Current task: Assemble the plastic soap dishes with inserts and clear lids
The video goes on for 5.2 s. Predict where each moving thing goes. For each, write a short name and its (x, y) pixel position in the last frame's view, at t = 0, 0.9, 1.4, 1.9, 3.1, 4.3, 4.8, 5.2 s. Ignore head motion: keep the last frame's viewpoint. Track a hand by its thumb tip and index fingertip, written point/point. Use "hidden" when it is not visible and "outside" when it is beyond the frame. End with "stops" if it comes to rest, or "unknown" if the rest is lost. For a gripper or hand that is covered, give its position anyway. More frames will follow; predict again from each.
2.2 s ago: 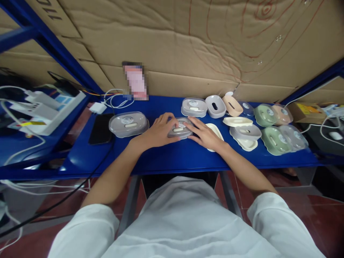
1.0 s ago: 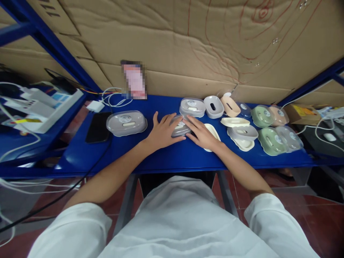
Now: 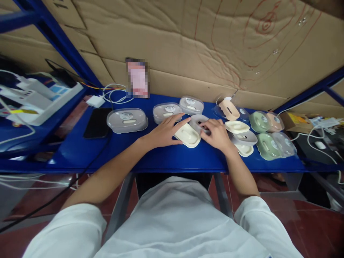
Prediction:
grey soap dish with clear lid: (168, 113) (168, 113) (168, 113) (168, 113) (168, 113) (165, 110) (161, 99) (161, 99)
grey slotted insert: (200, 125) (186, 128) (191, 125) (191, 126) (185, 128) (185, 129) (185, 120) (168, 115)
clear plastic lid: (219, 111) (219, 111) (219, 111) (219, 111) (210, 115) (186, 128) (185, 118) (168, 114)
cream soap dish base: (237, 127) (237, 127) (237, 127) (237, 127) (237, 127) (237, 127) (237, 127) (215, 123)
left hand: (182, 142)/(190, 118) (184, 143)/(191, 131) (182, 130)/(188, 128) (182, 130)/(188, 130) (181, 136)/(182, 134) (174, 120)/(168, 114) (181, 132)/(184, 124) (168, 121)/(172, 116)
right hand: (200, 130)/(199, 128) (189, 140)/(184, 137) (195, 142)/(197, 116) (196, 140)/(193, 123) (203, 121)/(208, 111) (189, 138)/(185, 128) (201, 124)/(205, 112) (198, 127)/(197, 118)

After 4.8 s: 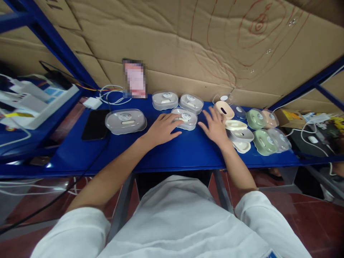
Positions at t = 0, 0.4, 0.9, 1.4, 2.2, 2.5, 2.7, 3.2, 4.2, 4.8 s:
grey slotted insert: (184, 119) (168, 115) (163, 114) stops
clear plastic lid: (184, 118) (168, 114) (163, 112) stops
cream soap dish base: (235, 125) (213, 121) (190, 129) (188, 133) hidden hidden hidden hidden hidden hidden
peach slotted insert: (224, 110) (224, 110) (216, 113) (188, 126) (189, 130) (189, 130) (189, 129) (188, 129) (184, 132) (183, 131)
clear plastic lid: (223, 98) (223, 98) (223, 98) (223, 98) (223, 100) (221, 102) (219, 111) (196, 126) (185, 130) (184, 130)
left hand: (180, 132)/(183, 124) (168, 121)/(171, 116) (183, 136)/(187, 128) (180, 135)/(188, 129) (183, 136)/(186, 134) (182, 136)/(186, 134) (182, 136)/(187, 133) (185, 138)/(186, 116) (181, 142)/(184, 126) (182, 144)/(186, 123)
right hand: (200, 123)/(204, 111) (197, 126)/(196, 117) (216, 120)/(214, 115) (191, 137)/(186, 129) (217, 110)/(219, 98) (220, 104)/(223, 96) (211, 118)/(212, 109) (202, 135)/(195, 120) (187, 144)/(181, 137) (190, 142)/(181, 140)

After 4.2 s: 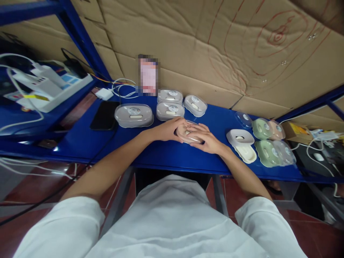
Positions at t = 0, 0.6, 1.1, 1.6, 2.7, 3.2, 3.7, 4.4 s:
peach slotted insert: (190, 133) (190, 132) (189, 134) (190, 133) (193, 133) (176, 94) stops
clear plastic lid: (191, 131) (190, 131) (190, 133) (191, 131) (194, 131) (176, 91) stops
grey slotted insert: (240, 137) (240, 137) (240, 137) (240, 137) (240, 137) (241, 138) (187, 129) (205, 142)
cream soap dish base: (246, 153) (246, 153) (246, 153) (246, 153) (246, 153) (241, 151) (237, 150) (205, 149)
left hand: (185, 143)/(190, 127) (186, 144)/(193, 124) (186, 145)/(192, 128) (186, 144)/(192, 126) (187, 142)/(193, 125) (176, 102)/(169, 85) (185, 151)/(190, 142) (194, 156)/(201, 151)
right hand: (191, 145)/(186, 137) (194, 144)/(185, 140) (191, 145)/(184, 133) (189, 143)/(181, 136) (204, 129)/(197, 119) (235, 139)/(238, 134) (219, 152)/(223, 139) (204, 157)/(201, 147)

